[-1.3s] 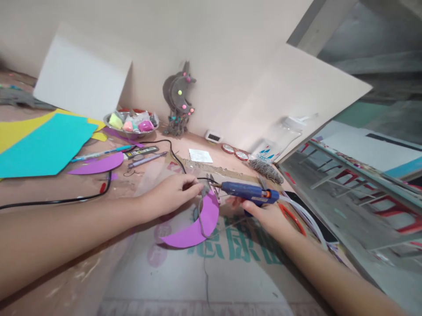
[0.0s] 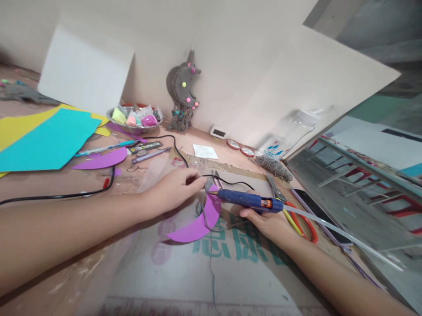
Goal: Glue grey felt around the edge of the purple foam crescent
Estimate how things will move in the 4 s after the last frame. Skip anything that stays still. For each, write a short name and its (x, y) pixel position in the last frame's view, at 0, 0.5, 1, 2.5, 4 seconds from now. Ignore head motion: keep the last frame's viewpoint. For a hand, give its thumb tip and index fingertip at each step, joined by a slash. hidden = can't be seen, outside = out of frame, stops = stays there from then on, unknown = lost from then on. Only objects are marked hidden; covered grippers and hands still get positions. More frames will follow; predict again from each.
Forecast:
blue hot glue gun: (249, 201) (249, 201) (249, 202) (253, 195) (234, 145)
right hand: (238, 207)/(243, 211) (237, 208)/(243, 212) (236, 207)/(243, 212) (241, 200)/(237, 200) (228, 151)/(231, 153)

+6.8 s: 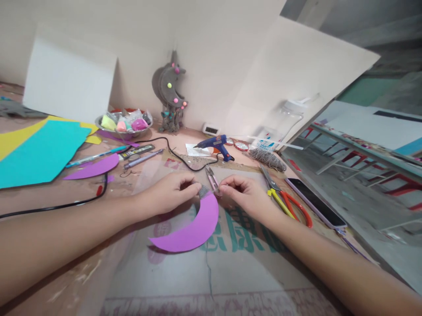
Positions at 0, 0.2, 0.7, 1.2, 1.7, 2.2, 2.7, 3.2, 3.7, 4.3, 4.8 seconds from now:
purple foam crescent with yarn-wrapped tip: (198, 231) (198, 232) (197, 238) (197, 242) (194, 222) (195, 227) (196, 229) (197, 227) (199, 227) (196, 230) (196, 230)
grey yarn strand: (218, 191) (217, 192) (216, 193) (216, 194) (240, 175) (264, 178) (240, 203) (231, 214) (230, 215) (229, 217) (239, 210)
left hand: (198, 186)/(191, 196) (200, 188)/(191, 198) (201, 191)/(191, 201) (202, 195)/(192, 204) (197, 176)/(188, 190) (200, 180)/(191, 194) (202, 181)/(191, 195) (201, 182)/(191, 192) (201, 182)/(193, 193) (202, 182)/(191, 195) (202, 182)/(192, 196)
right hand: (219, 187)/(220, 191) (219, 188)/(220, 192) (217, 189)/(218, 192) (217, 190)/(218, 193) (251, 177)/(252, 180) (308, 153)/(279, 144) unknown

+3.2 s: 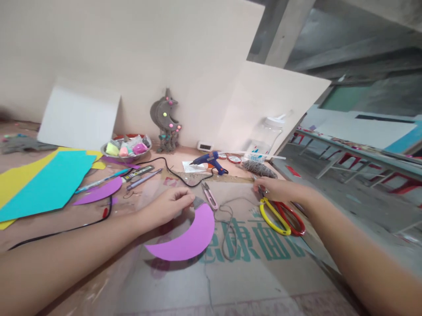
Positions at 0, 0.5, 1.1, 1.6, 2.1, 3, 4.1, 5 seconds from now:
grey yarn skein: (259, 169) (259, 169) (259, 169) (256, 170) (250, 172) (241, 173) (254, 168) (248, 171)
grey yarn strand: (229, 226) (229, 228) (228, 230) (232, 220) (246, 234) (235, 235) (235, 235) (235, 231)
right hand: (270, 196)/(257, 194) (252, 184)/(252, 187) (258, 190)/(249, 183) (272, 154)/(269, 156) (321, 176)/(318, 175) (261, 182)/(260, 175) (263, 175)/(255, 171) (263, 161)/(260, 162)

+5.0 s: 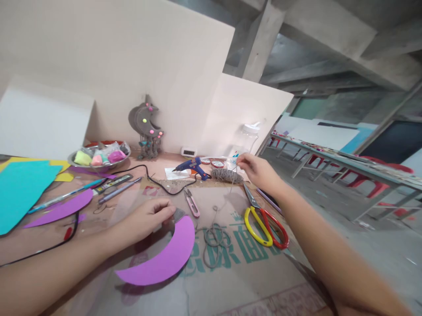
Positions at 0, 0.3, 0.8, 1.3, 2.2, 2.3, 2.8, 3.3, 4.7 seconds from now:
purple foam crescent with yarn-wrapped tip: (172, 259) (172, 259) (172, 259) (172, 259) (174, 255) (175, 255) (172, 251) (173, 255) (173, 244)
grey yarn skein: (227, 176) (220, 172) (217, 171) (221, 172) (233, 176) stops
grey yarn strand: (216, 237) (217, 231) (217, 243) (217, 243) (217, 243) (217, 243) (209, 240) (211, 238) (209, 242)
left hand: (176, 207)/(166, 221) (177, 206)/(169, 221) (177, 207)/(167, 221) (177, 208)/(168, 221) (175, 208)/(169, 221) (175, 208)/(169, 221) (178, 210)/(172, 221) (178, 212)/(172, 224) (175, 204)/(174, 214)
right hand: (240, 165)/(238, 166) (253, 156)/(249, 156) (232, 180)/(226, 164) unknown

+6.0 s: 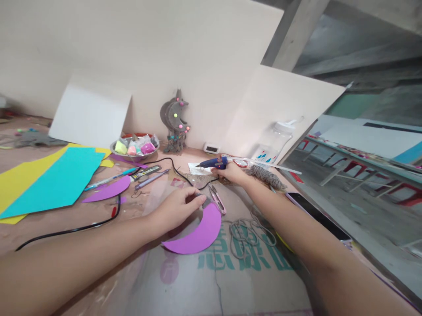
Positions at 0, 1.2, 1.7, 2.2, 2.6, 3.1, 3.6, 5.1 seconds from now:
blue hot glue gun: hidden (249, 203) (247, 205) (245, 204) (253, 193) (224, 159) (217, 163) (221, 163)
grey yarn strand: (245, 238) (245, 238) (245, 238) (245, 238) (245, 238) (245, 238) (245, 238) (235, 233)

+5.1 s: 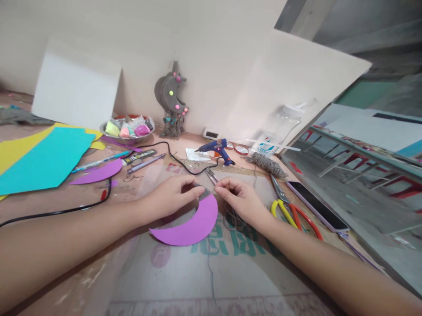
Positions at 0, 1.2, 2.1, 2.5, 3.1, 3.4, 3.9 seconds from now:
purple foam crescent with yarn-wrapped tip: (198, 226) (199, 236) (204, 219) (220, 184) (217, 170) (217, 167) (220, 173)
left hand: (204, 188)/(195, 199) (206, 195)/(196, 205) (202, 181)/(200, 190) (198, 174)/(195, 176) (193, 168)/(190, 180) (190, 165)/(188, 178) (193, 167)/(189, 180)
right hand: (216, 188)/(218, 191) (214, 190)/(215, 195) (222, 193)/(223, 198) (226, 192)/(231, 199) (227, 187)/(223, 182) (248, 211)/(240, 201) (271, 171)/(269, 172)

